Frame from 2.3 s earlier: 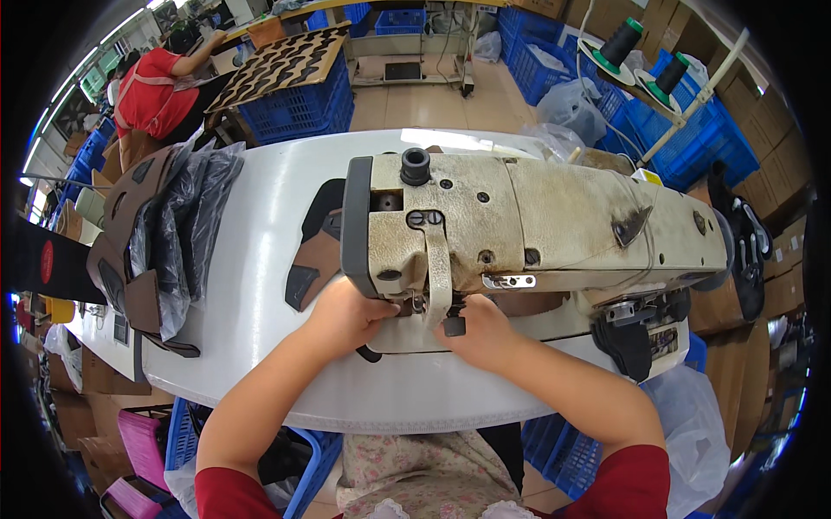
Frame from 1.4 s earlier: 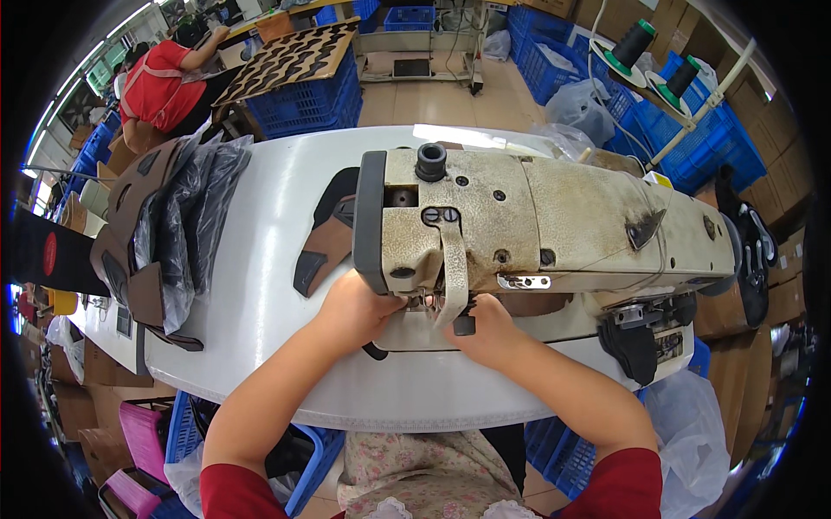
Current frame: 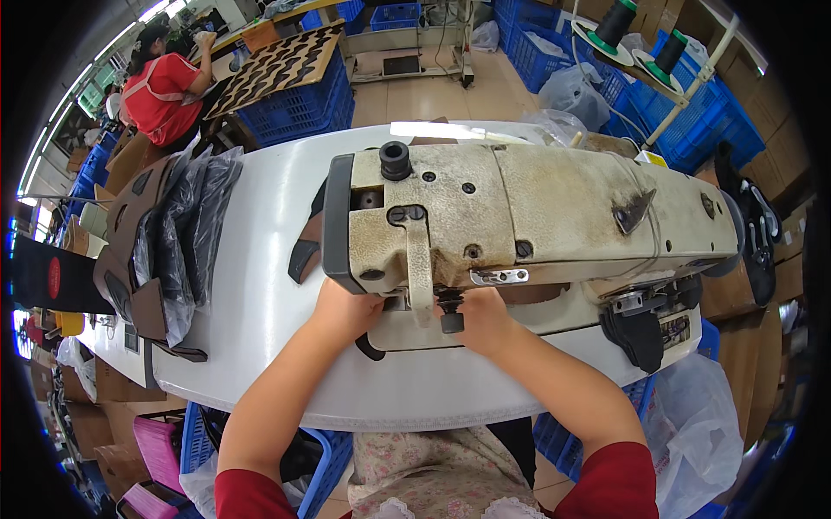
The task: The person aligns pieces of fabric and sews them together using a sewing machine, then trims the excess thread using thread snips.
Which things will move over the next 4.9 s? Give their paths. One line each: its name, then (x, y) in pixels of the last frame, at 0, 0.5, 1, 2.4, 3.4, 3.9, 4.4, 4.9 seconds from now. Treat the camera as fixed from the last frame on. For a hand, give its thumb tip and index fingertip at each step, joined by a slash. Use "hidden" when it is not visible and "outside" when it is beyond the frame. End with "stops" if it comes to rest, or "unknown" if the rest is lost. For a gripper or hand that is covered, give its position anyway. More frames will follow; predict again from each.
brown shoe upper with black patches: (312, 240) (311, 237) (308, 251) (283, 267) (283, 280) (292, 306) (279, 315) (320, 395)
thread snips: hidden hidden hidden (496, 381) (633, 346) (668, 332) (675, 334) (675, 334)
left hand: (377, 295)/(391, 281) (376, 294)/(389, 283) (382, 285)/(389, 265) (327, 339)/(316, 323) (329, 337)/(320, 324) (334, 367)/(344, 333) (341, 356)/(348, 335) (354, 366)/(359, 343)
right hand: (442, 312)/(436, 306) (434, 307)/(437, 306) (737, 254)/(717, 251) (504, 406)/(492, 377) (378, 324)/(380, 324) (682, 343)/(679, 322) (691, 304)/(693, 293) (674, 278)/(693, 274)

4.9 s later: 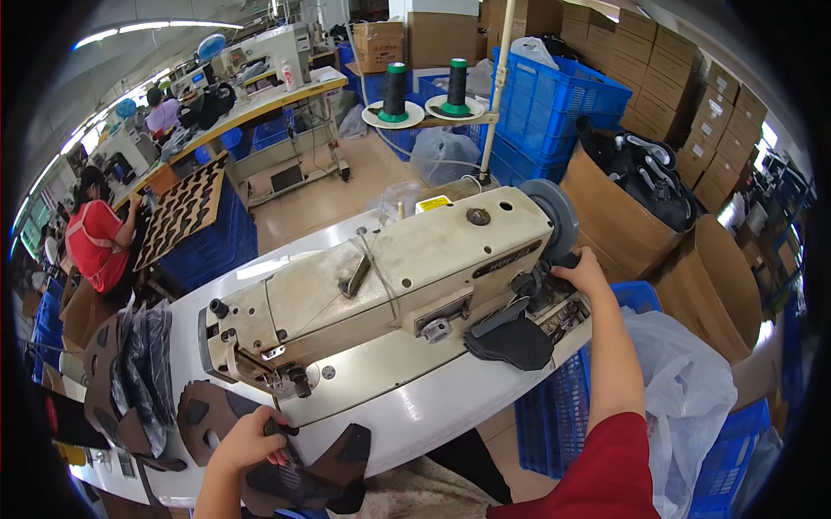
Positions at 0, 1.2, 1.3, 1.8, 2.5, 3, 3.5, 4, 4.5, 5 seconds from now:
brown shoe upper with black patches: (266, 470) (300, 471) (304, 470) (257, 448) (307, 440) (264, 431) (265, 451) (266, 458) (270, 453) (328, 482)
black fabric piece: (566, 262) (395, 446) (393, 448) (325, 453) (315, 447) (317, 446) (333, 453) (336, 453) (330, 459) (326, 450)
left hand: (282, 442)/(283, 427) (307, 423)/(285, 412) (307, 422)/(290, 410) (301, 423)/(305, 425) (299, 427)/(292, 418) (302, 427)/(291, 415) (317, 432)/(313, 436) (317, 433)/(311, 441) (340, 449)/(324, 445) (322, 429)/(310, 428)
right hand: (554, 271)/(577, 256) (417, 438)/(375, 443) (413, 439)/(371, 447) (336, 437)/(317, 445) (561, 268)/(567, 274) (562, 275)/(567, 257) (465, 410)/(455, 397) (373, 420)/(368, 405) (355, 385)/(349, 381) (352, 417)/(347, 405)

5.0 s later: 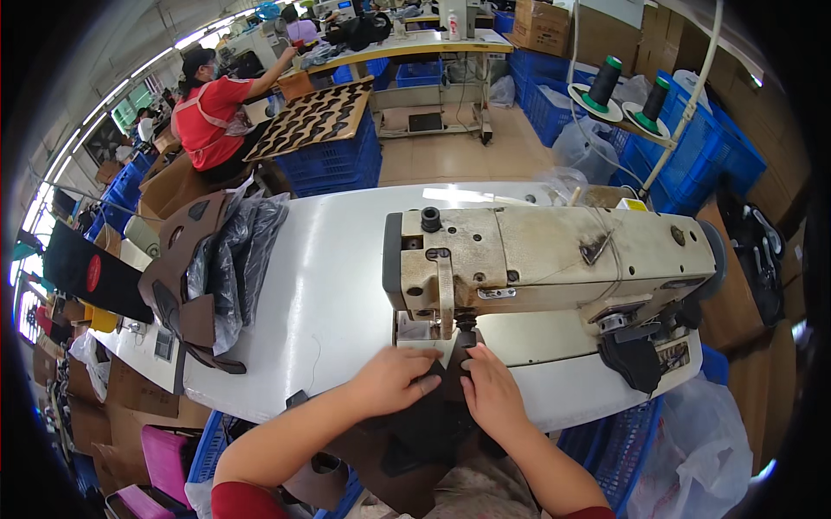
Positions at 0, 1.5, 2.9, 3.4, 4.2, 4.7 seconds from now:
black fabric piece: (428, 405) (430, 368) (427, 363) (426, 363) (424, 349) (425, 351)
left hand: (435, 383)/(421, 377) (426, 388)/(422, 348) (423, 373)/(427, 340) (425, 377)/(430, 341) (426, 378)/(433, 349) (426, 380)/(434, 349)
right hand: (466, 379)/(468, 366) (444, 397)/(446, 366) stops

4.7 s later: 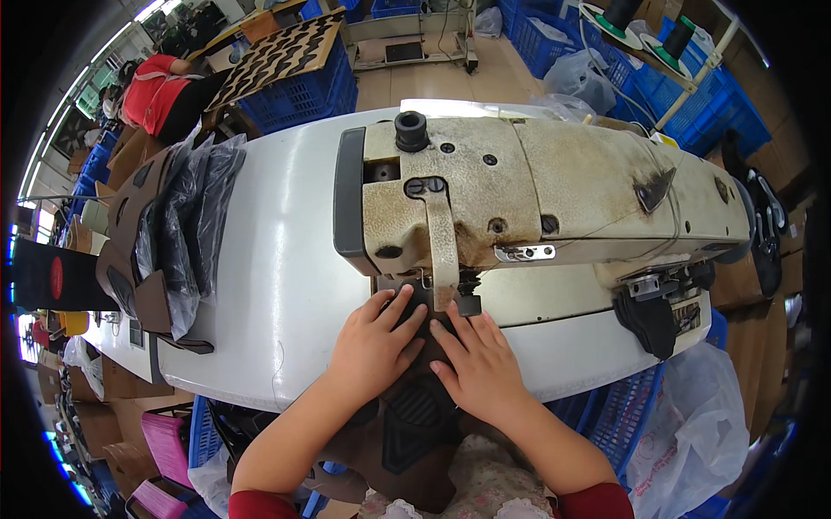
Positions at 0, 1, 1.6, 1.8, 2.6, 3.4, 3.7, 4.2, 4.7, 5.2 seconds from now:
brown shoe upper with black patches: (415, 409) (417, 405) (424, 402) (420, 402) (418, 402) (420, 403) (416, 398) (418, 395) (417, 397) (408, 384)
left hand: (416, 343)/(423, 306) (418, 333)/(422, 294) (417, 334)/(419, 295) (417, 333)/(420, 295) (415, 335)/(422, 298) (411, 331)/(420, 292) (401, 318)/(381, 296) (402, 325)/(390, 296) (402, 325)/(404, 298) (404, 300)/(406, 279)

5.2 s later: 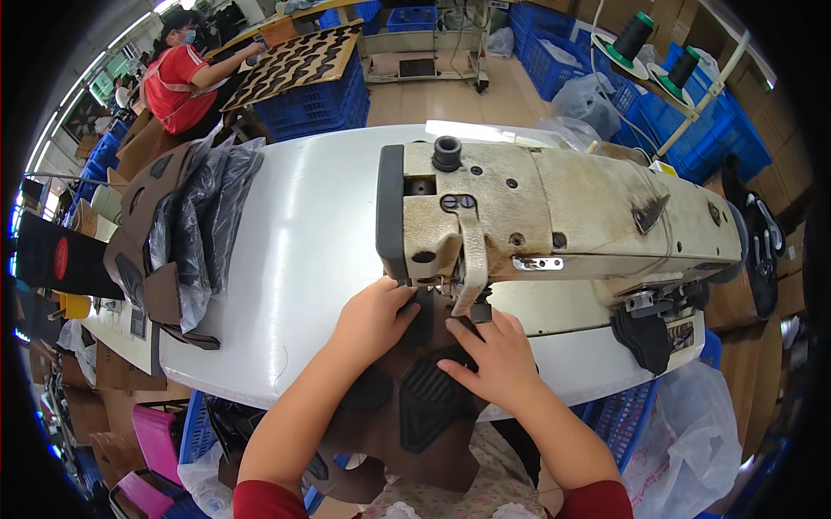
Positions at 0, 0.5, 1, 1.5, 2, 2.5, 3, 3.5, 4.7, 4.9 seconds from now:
brown shoe upper with black patches: (413, 389) (417, 372) (418, 359) (415, 347) (414, 342) (413, 341) (433, 353) (469, 357) (504, 339) (505, 340)
black fabric piece: (418, 318) (420, 307) (419, 293) hidden hidden hidden (389, 278) (391, 270) (405, 296) (407, 299)
left hand: (413, 310)/(415, 290) (408, 291)/(403, 284) (399, 263)/(403, 254) (408, 251)/(406, 239) (404, 246)/(408, 224) (407, 247)/(409, 224) (401, 285)/(399, 269) (404, 307)/(401, 286) (386, 289)/(410, 282) (389, 289)/(413, 282)
right hand: (445, 365)/(455, 327) (454, 340)/(469, 316) (456, 316)/(468, 301) (456, 306)/(466, 294) (448, 302)/(468, 292) (447, 301)/(464, 290) (461, 290)/(467, 285) (455, 280)/(462, 274) (416, 355)/(419, 334) (418, 353)/(418, 334)

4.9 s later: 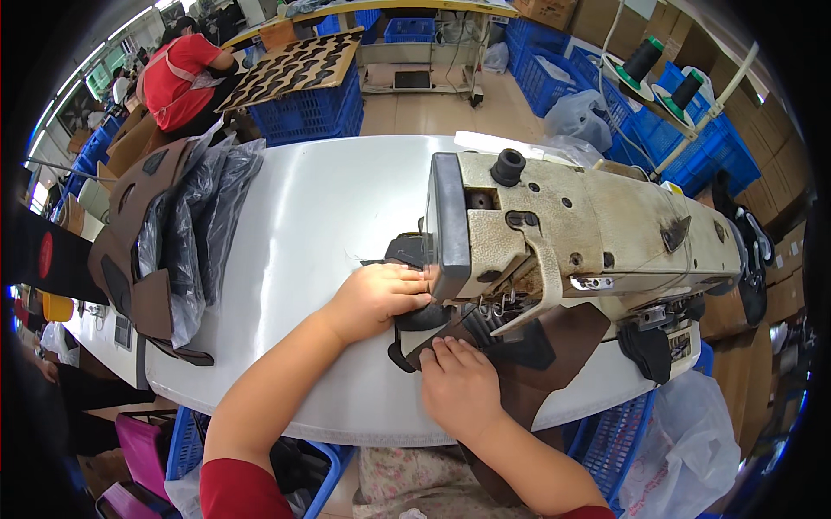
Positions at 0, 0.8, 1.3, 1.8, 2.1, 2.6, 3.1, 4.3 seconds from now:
brown shoe upper with black patches: (519, 357) (517, 365) (516, 365) (512, 361) (512, 360) (512, 357) (516, 355) (488, 355)
black fabric piece: (418, 315) (417, 314) (416, 315) (410, 313) (409, 314) (400, 314) hidden (362, 259)
left hand: (398, 306)/(425, 298) (399, 306)/(420, 297) (395, 304)/(416, 297) (390, 298)/(418, 290) (389, 294)/(415, 283) (396, 282)/(409, 265) (404, 285)/(415, 267) (390, 311)/(408, 301)
right hand: (431, 371)/(430, 352) (419, 367)/(420, 344) (414, 362)/(417, 341) (408, 361)/(411, 340) (405, 364)/(407, 342) (415, 350)/(412, 329) (414, 352)/(412, 329) (466, 425)/(514, 379)

